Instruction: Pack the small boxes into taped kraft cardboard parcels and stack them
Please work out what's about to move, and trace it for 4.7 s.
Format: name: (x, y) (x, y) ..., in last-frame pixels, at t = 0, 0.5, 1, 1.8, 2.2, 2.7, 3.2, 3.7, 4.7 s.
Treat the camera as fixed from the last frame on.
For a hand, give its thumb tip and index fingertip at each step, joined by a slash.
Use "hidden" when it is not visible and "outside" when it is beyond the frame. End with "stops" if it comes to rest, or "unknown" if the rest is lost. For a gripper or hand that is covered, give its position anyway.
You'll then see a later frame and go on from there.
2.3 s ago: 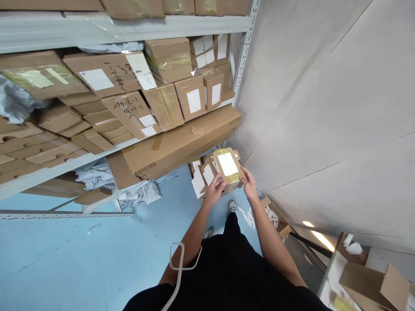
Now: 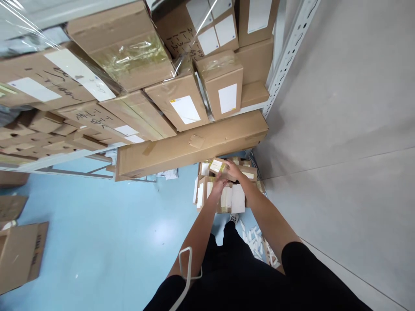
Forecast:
left hand: (227, 178)/(223, 171) (221, 175)/(220, 168) (237, 193)/(242, 184) outside outside unknown
right hand: (225, 169)/(221, 163) (231, 171)/(230, 162) (245, 210)/(253, 201) outside outside unknown

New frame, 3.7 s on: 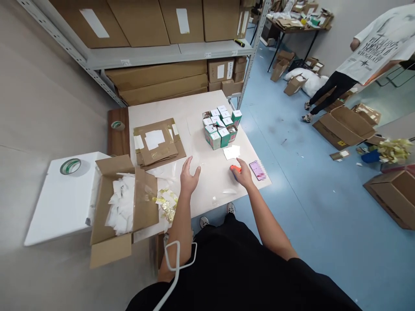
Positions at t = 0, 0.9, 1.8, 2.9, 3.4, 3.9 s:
orange and blue tape dispenser: (237, 170) (232, 168) (208, 162) (199, 168) (192, 173) (175, 181)
left hand: (199, 167)/(193, 156) (203, 173)/(200, 166) (187, 161)/(186, 153) (185, 175)/(188, 176) (157, 177)/(165, 178) (96, 197)/(111, 188)
right hand: (234, 169)/(235, 159) (234, 169)/(235, 167) (209, 179)/(204, 164) (199, 184)/(198, 171) (189, 190)/(189, 177) (166, 195)/(167, 186)

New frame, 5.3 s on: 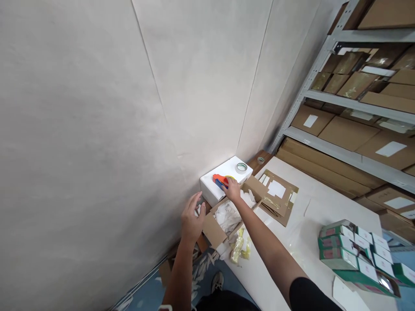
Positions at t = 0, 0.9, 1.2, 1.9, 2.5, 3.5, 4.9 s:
small green and white box: (338, 258) (338, 258) (338, 258) (340, 248) (330, 261) (284, 261) (294, 257)
left hand: (203, 203)/(202, 192) (328, 250)/(334, 242) (357, 276)/(361, 268) (338, 263)/(339, 248) (326, 266)/(327, 257) (288, 263)/(286, 253) (298, 251)/(292, 241)
right hand: (223, 185)/(225, 178) (342, 281)/(341, 273) (379, 301)/(382, 292) (353, 277)/(355, 266) (332, 272)/(331, 265) (288, 270)/(291, 264) (299, 281)/(299, 266)

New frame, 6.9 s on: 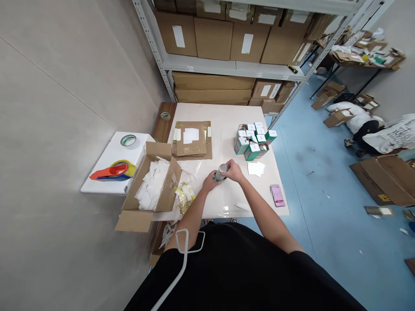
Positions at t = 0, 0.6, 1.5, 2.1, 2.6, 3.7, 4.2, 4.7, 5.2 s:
pale blue tumbler: (221, 172) (222, 155) (225, 153) (242, 149) (244, 154) (204, 160) (206, 166) (205, 169) (210, 171)
right hand: (222, 174)/(225, 166) (222, 148)/(224, 139) (223, 169)/(231, 138) (241, 169)/(247, 141) (242, 175)/(250, 145) (219, 177)/(217, 171) (218, 182)/(216, 173) (218, 177)/(217, 175) (221, 175)/(222, 179)

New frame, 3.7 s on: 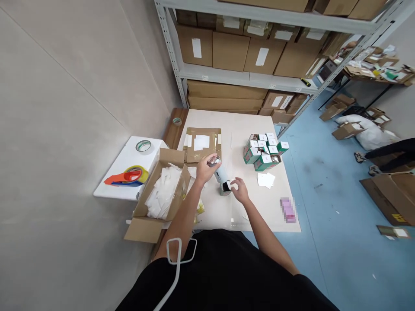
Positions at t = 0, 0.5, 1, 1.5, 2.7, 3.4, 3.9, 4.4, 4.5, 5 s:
pale blue tumbler: (219, 171) (220, 176) (218, 179) (223, 181) (226, 187) hidden hidden hidden hidden hidden
left hand: (220, 163)/(217, 155) (220, 171)/(217, 163) (218, 174)/(213, 167) (223, 177)/(220, 169) (228, 190)/(227, 183) (223, 183)/(222, 181) (225, 185)/(226, 178) (224, 189)/(227, 185) (225, 189)/(227, 186) (219, 187)/(222, 178)
right hand: (231, 188)/(229, 181) (229, 193)/(226, 183) (229, 187)/(227, 185) (232, 185)/(232, 189) (233, 186)/(234, 189) (229, 190)/(228, 187) (229, 193)/(228, 187) (231, 190)/(229, 186) (231, 191)/(229, 187) (222, 188)/(220, 179)

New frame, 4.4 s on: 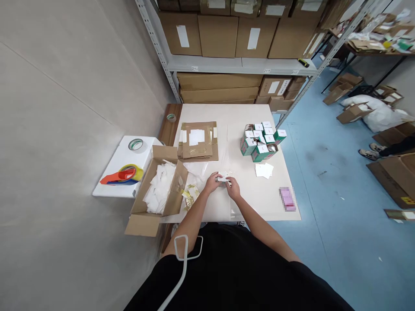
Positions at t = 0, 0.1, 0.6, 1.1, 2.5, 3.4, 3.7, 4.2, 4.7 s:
orange and blue tape dispenser: (123, 175) (123, 175) (123, 175) (123, 175) (171, 163) (262, 196) (268, 198) stops
small green and white box: (223, 180) (223, 180) (217, 175) (207, 173) stops
left hand: (220, 182)/(222, 178) (221, 182)/(223, 179) (215, 180)/(217, 171) (202, 177)/(200, 167) (130, 178)/(123, 171) (236, 183)/(234, 180) (211, 163)/(211, 158) (185, 145)/(184, 143) (188, 150)/(187, 149)
right hand: (227, 182)/(225, 179) (227, 183)/(225, 180) (219, 181)/(216, 173) (212, 180)/(210, 169) (172, 173)/(171, 168) (260, 197)/(260, 195) (242, 174)/(242, 168) (208, 154)/(208, 146) (206, 154)/(207, 152)

